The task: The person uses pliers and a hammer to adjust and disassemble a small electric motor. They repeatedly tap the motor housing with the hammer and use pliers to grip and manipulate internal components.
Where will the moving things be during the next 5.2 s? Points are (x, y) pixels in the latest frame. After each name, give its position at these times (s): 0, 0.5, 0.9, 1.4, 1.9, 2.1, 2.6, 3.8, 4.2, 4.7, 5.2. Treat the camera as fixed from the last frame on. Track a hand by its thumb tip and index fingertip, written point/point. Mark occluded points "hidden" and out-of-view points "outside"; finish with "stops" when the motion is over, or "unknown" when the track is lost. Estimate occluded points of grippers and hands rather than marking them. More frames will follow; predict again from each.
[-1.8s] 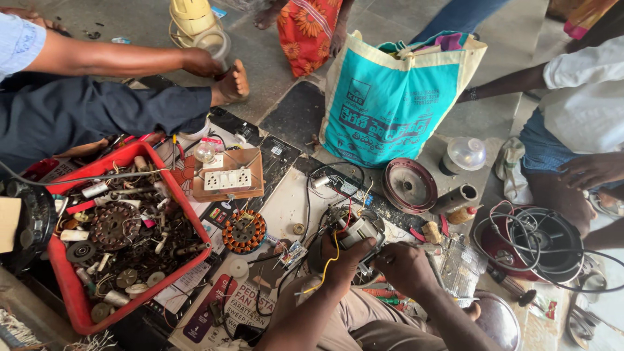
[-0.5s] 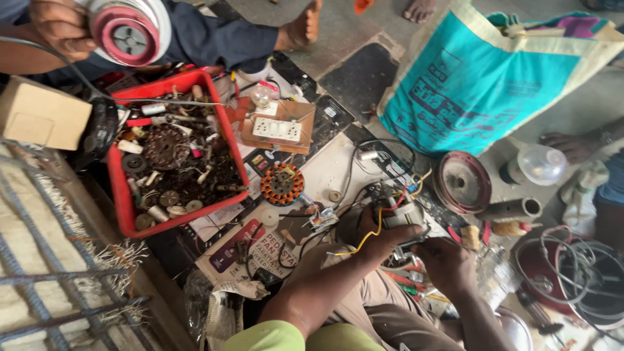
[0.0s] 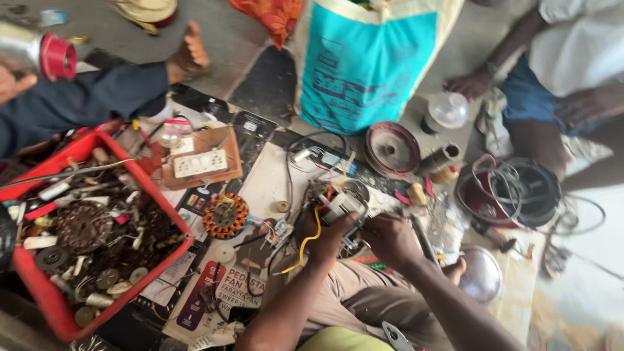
small silver electric motor with wires: (342, 210) (341, 209) (341, 208) (343, 210) (342, 209) (342, 209) (343, 210) (343, 208) (341, 208) (342, 206) (344, 196)
left hand: (353, 215)/(338, 206) (354, 214)/(332, 198) (354, 214)/(332, 198) (353, 214)/(334, 200) (354, 215)/(334, 199) (353, 214)/(333, 199) (353, 214)/(332, 199) (355, 214)/(340, 207) (354, 214)/(335, 204) (354, 212)/(334, 197) (359, 189)/(346, 187)
right hand: (358, 232)/(364, 230) (360, 231)/(365, 227) (361, 231)/(366, 229) (362, 227)/(363, 223) (361, 232)/(365, 226) (362, 230)/(364, 226) (361, 232)/(367, 228) (361, 231)/(364, 229) (361, 231)/(365, 226) (361, 230)/(365, 224) (369, 197)/(374, 194)

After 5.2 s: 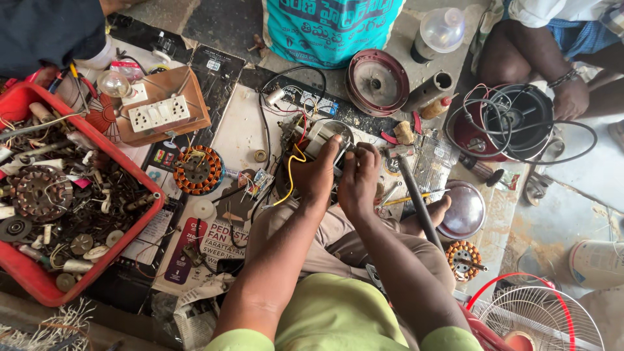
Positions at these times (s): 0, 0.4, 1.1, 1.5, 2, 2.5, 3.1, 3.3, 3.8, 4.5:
small silver electric motor with wires: (320, 142) (325, 142) (327, 155) (327, 152) stops
red-handled pliers: (376, 278) (376, 278) (396, 296) (399, 237) (338, 213) (347, 215) (345, 215) (352, 216) (343, 215) (347, 212)
left hand: (336, 133)/(322, 132) (337, 137)/(329, 141) (334, 157)/(326, 136) (328, 153)/(328, 135) (329, 145)/(329, 129) (331, 148)/(329, 132) (331, 149)/(332, 132) (331, 149)/(331, 133) (329, 148)/(327, 130) (327, 151)/(325, 134)
right hand: (347, 142)/(353, 138) (355, 147)/(357, 146) (408, 324)/(410, 331) (396, 275)/(388, 265) (349, 265)/(332, 244) (360, 260)/(345, 248) (354, 264)/(340, 250) (366, 262)/(351, 248) (358, 268)/(333, 245) (370, 261)/(354, 250)

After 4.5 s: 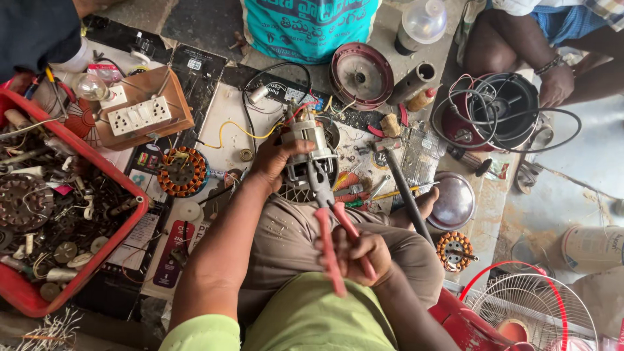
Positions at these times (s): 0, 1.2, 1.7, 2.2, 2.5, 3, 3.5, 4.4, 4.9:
right hand: (354, 256)/(338, 245) (340, 255)/(322, 243) (352, 251)/(331, 235) (356, 250)/(330, 226) (365, 267)/(337, 236) (359, 256)/(332, 236) (348, 257)/(327, 243) (354, 256)/(327, 240) (331, 268)/(320, 245)

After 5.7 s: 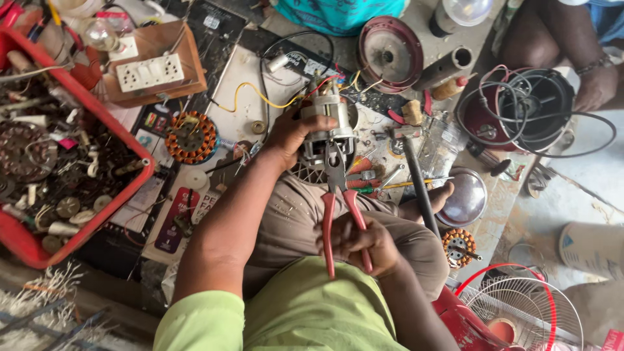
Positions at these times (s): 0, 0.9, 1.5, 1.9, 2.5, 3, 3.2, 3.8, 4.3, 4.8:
right hand: (353, 246)/(337, 226) (359, 246)/(331, 215) (360, 244)/(338, 224) (346, 243)/(335, 233) (364, 256)/(343, 230) (353, 248)/(341, 231) (366, 247)/(345, 227) (358, 244)/(336, 221) (367, 249)/(346, 231) (360, 257)/(351, 242)

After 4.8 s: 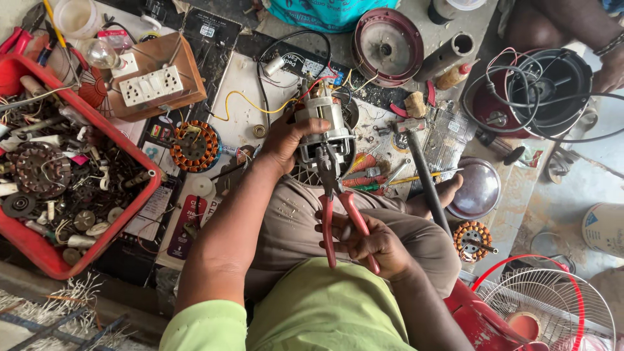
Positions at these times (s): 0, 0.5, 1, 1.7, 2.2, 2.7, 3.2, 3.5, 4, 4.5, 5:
red-handled pliers: (334, 197) (340, 197) (343, 195) (341, 197) (338, 196) (335, 196) (344, 196) (341, 196) (347, 195) (335, 198) (381, 223)
right hand: (363, 257)/(352, 243) (367, 247)/(348, 228) (370, 244)/(338, 216) (367, 245)/(344, 223) (363, 242)/(338, 216) (350, 249)/(341, 231) (371, 246)/(339, 216) (366, 247)/(338, 217) (373, 247)/(354, 229) (356, 250)/(331, 222) (395, 271)/(387, 250)

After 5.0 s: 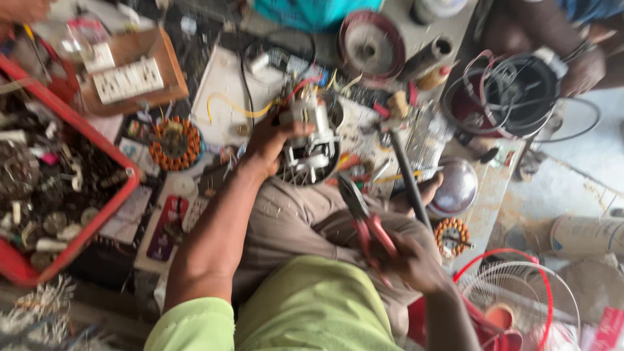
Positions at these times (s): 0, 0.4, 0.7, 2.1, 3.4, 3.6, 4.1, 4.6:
small silver electric motor with wires: (308, 131) (247, 219) (210, 237) (302, 148) (324, 139) (323, 137) stops
red-handled pliers: (366, 220) (389, 283) (393, 281) (388, 278) stops
small silver wrench: (380, 171) (380, 171) (380, 171) (387, 162) (364, 104) (358, 101) (355, 109) (345, 162)
left hand: (306, 129)/(307, 109) (242, 217)/(255, 187) (218, 229)/(225, 209) (277, 84)/(269, 119) (327, 157)/(330, 98) stops
right hand: (379, 268)/(371, 247) (403, 321)/(388, 290) (411, 282)/(406, 276) (369, 159)/(386, 161) (367, 99)/(393, 60) (360, 97)/(384, 54) (381, 74)/(381, 68) (363, 181)/(363, 185)

